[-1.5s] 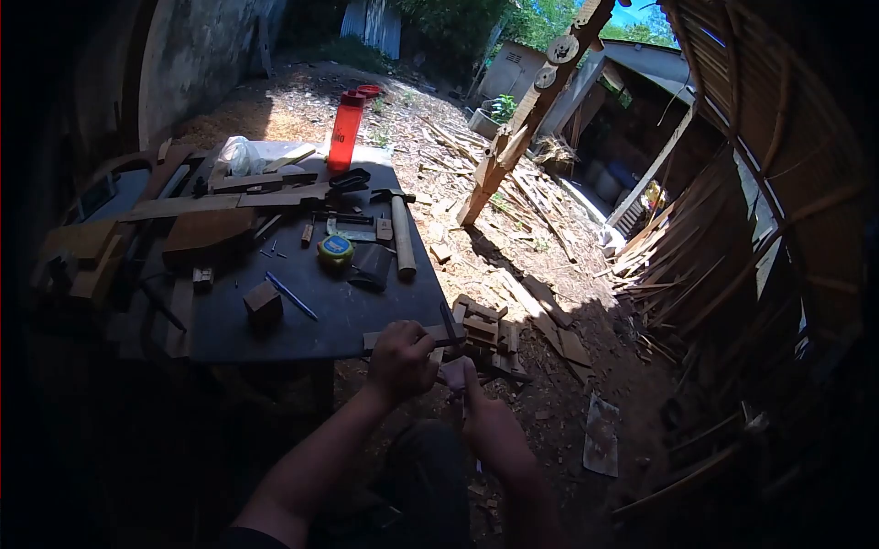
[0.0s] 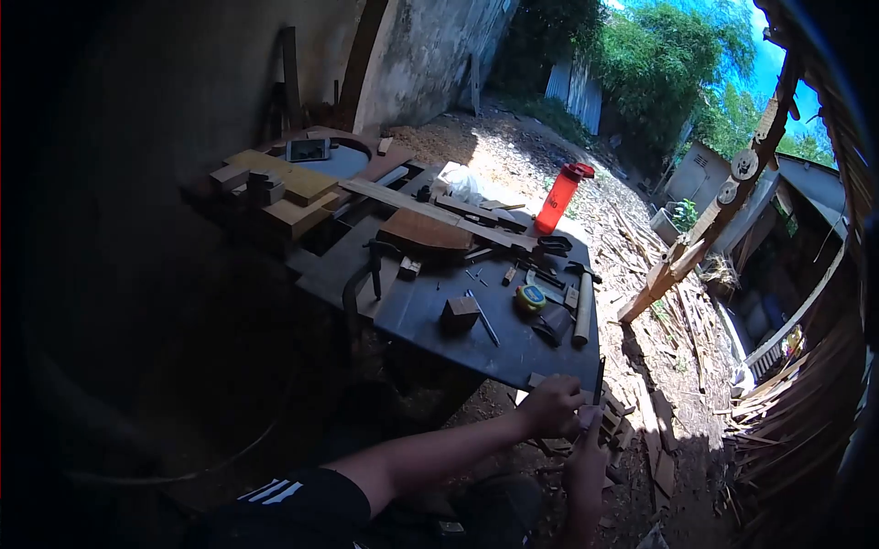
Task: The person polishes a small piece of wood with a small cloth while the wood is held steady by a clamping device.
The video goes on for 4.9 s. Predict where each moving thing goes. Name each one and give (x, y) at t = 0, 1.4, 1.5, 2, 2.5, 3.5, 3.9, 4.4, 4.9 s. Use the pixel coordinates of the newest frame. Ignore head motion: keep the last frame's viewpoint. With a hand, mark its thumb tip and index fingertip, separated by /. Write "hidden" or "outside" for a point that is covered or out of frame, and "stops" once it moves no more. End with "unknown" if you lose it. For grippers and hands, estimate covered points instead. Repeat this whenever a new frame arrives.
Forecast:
thin saw blade with cloth-wrapped grip: (589, 413) (585, 425) (586, 442) (585, 434) (592, 408) (587, 413) (585, 412) (580, 435) (576, 454)
right hand: (578, 441)/(604, 411) (563, 461)/(594, 429) (564, 474)/(596, 439) (568, 472)/(600, 436) (575, 442)/(601, 408) (569, 452)/(602, 415) (565, 455)/(599, 422) (559, 478)/(596, 441) (559, 493)/(593, 454)

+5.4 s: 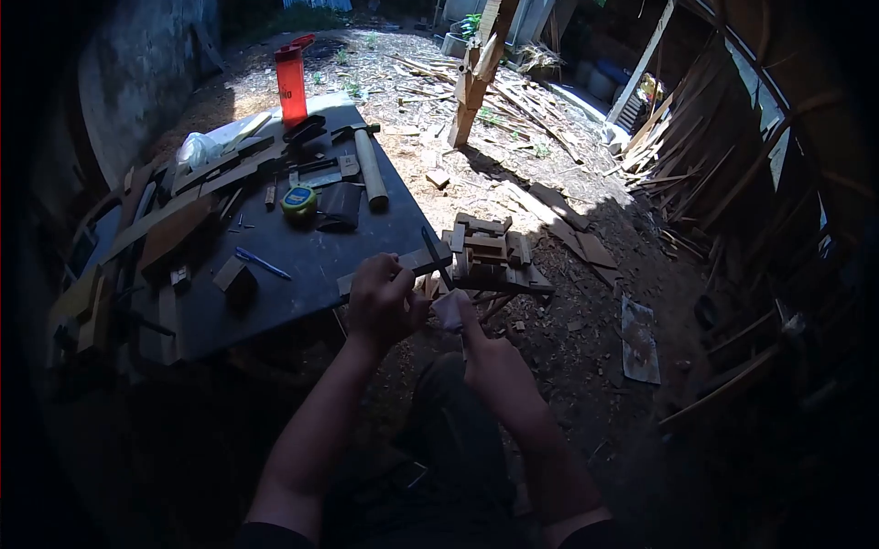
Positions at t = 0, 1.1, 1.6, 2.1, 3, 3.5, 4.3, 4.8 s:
thin saw blade with cloth-wrapped grip: (452, 306) (450, 313) (443, 291) (433, 279) (450, 305) (440, 293) (440, 285) (443, 302)
right hand: (467, 355)/(463, 294) (459, 345)/(462, 294) (446, 322)/(454, 281) (455, 320)/(448, 264) (465, 336)/(461, 298) (456, 323)/(452, 280) (439, 317)/(445, 278) (443, 328)/(451, 289)

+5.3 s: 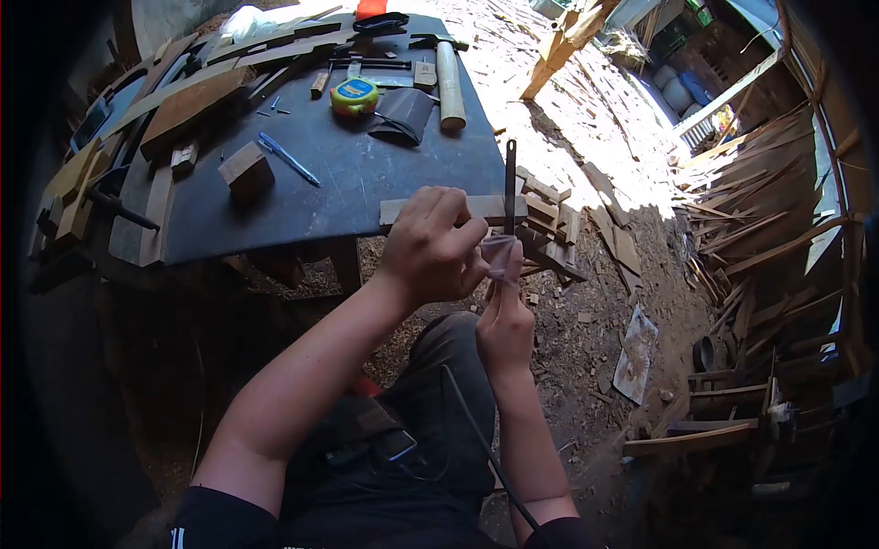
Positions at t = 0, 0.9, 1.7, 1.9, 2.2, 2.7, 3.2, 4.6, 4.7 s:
thin saw blade with cloth-wrapped grip: (503, 253) (496, 275) (496, 264) (496, 255) (495, 255) (503, 287) (497, 198) (518, 214) (513, 201)
left hand: (466, 249)/(462, 238) (463, 252)/(463, 239) (467, 240)/(467, 228) (467, 245)/(467, 235) (467, 243)/(466, 233) (468, 252)/(458, 239) (521, 325)/(563, 282) (537, 328)/(527, 310) (532, 313)/(522, 294)
right hand: (495, 287)/(522, 245) (484, 309)/(513, 270) (482, 289)/(513, 255) (486, 292)/(516, 253) (486, 284)/(517, 247) (494, 337)/(527, 291) (525, 364)/(533, 325) (611, 440)/(589, 433) (592, 413)/(580, 413)

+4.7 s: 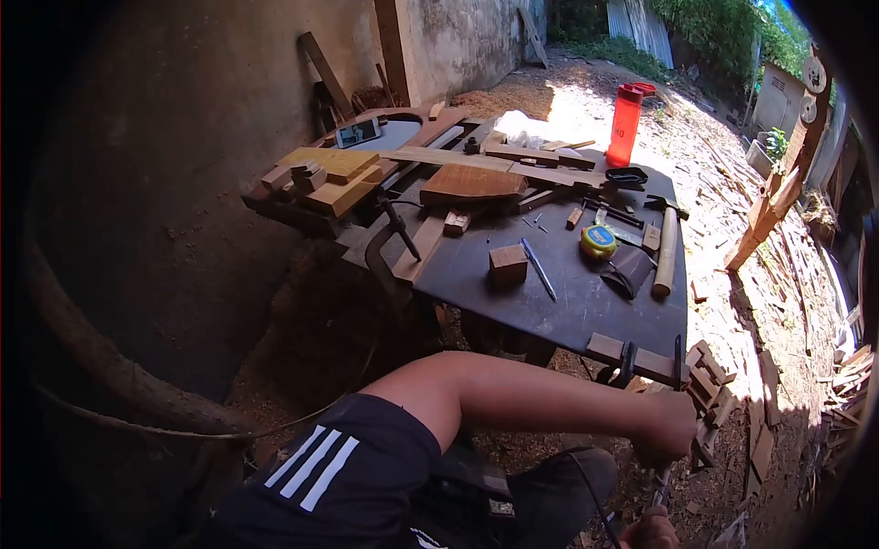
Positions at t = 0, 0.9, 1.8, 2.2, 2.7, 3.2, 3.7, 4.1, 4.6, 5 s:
thin saw blade with cloth-wrapped grip: (679, 365) (674, 400) (680, 346) (678, 347) (675, 381) (677, 356) (677, 369) (676, 371) (678, 355) (675, 377)
left hand: (653, 458)/(654, 442) (627, 501)/(629, 479) (654, 438)/(654, 427) (649, 451)/(653, 438) (643, 480)/(648, 467) (661, 451)/(663, 437) (654, 473)/(654, 454) (651, 456)/(651, 442) (658, 446)/(657, 435) (646, 477)/(647, 465)
right hand: (649, 536)/(640, 541) outside (669, 492)/(653, 489) (690, 492)/(658, 502) (672, 529)/(653, 538) (692, 500)/(669, 522) (687, 532)/(663, 544) (677, 481)/(665, 485) (693, 507)/(655, 531) (677, 530)/(645, 543)

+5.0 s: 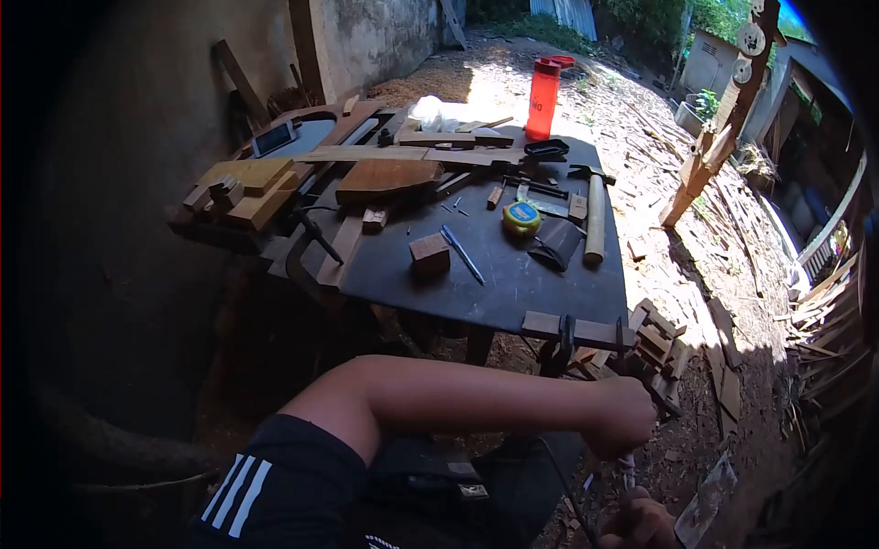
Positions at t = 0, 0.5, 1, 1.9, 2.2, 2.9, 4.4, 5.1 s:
thin saw blade with cloth-wrapped grip: (619, 344) (625, 323) (621, 353) (618, 349) (618, 330) (618, 343) (619, 329) (611, 323)
left hand: (609, 444)/(607, 433) (607, 402)/(604, 394) (594, 442)/(591, 432) (601, 443)/(596, 432) (606, 428)/(603, 413) (605, 435)/(602, 421) (611, 418)/(607, 407) (618, 414)/(617, 400)
right hand: (652, 495)/(623, 510) (642, 456)/(622, 481) (607, 515)/(597, 529) (623, 501)/(604, 511) (631, 478)/(607, 488) (618, 496)/(607, 502) (637, 468)/(617, 486) (678, 462)/(653, 469)

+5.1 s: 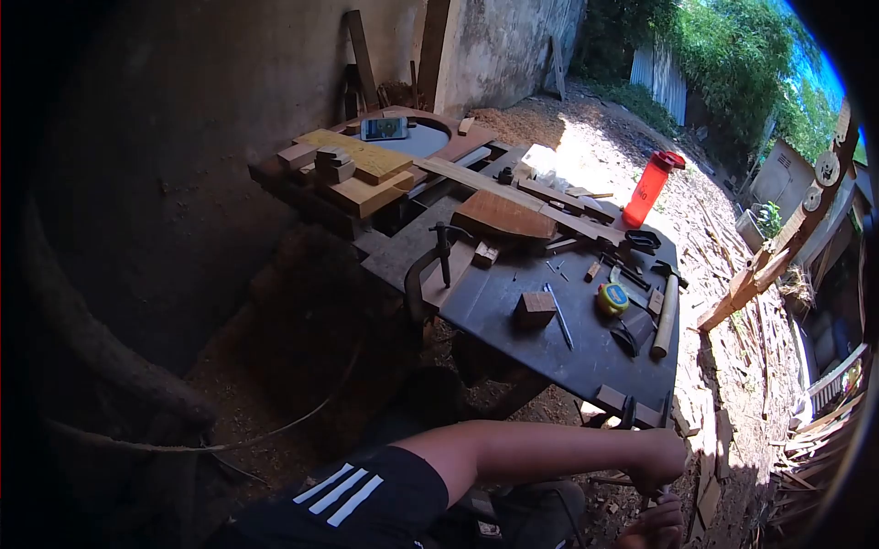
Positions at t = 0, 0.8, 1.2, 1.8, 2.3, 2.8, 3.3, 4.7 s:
thin saw blade with cloth-wrapped grip: (666, 412) (666, 412) (664, 425) (675, 422) (662, 440) (667, 434) (669, 422) (668, 420)
left hand: (644, 487)/(647, 476) (642, 487)/(644, 476) (634, 500)/(639, 493) (634, 493)/(638, 487) (625, 494)/(628, 486) (626, 509)/(631, 498) (628, 495)/(631, 485) (637, 498)/(639, 487)
right hand: (687, 532)/(667, 534) (659, 521)/(639, 530) (647, 540)/(630, 541) (674, 544)/outside (654, 548)/outside outside (651, 543)/(618, 548) (657, 535)/(626, 545)

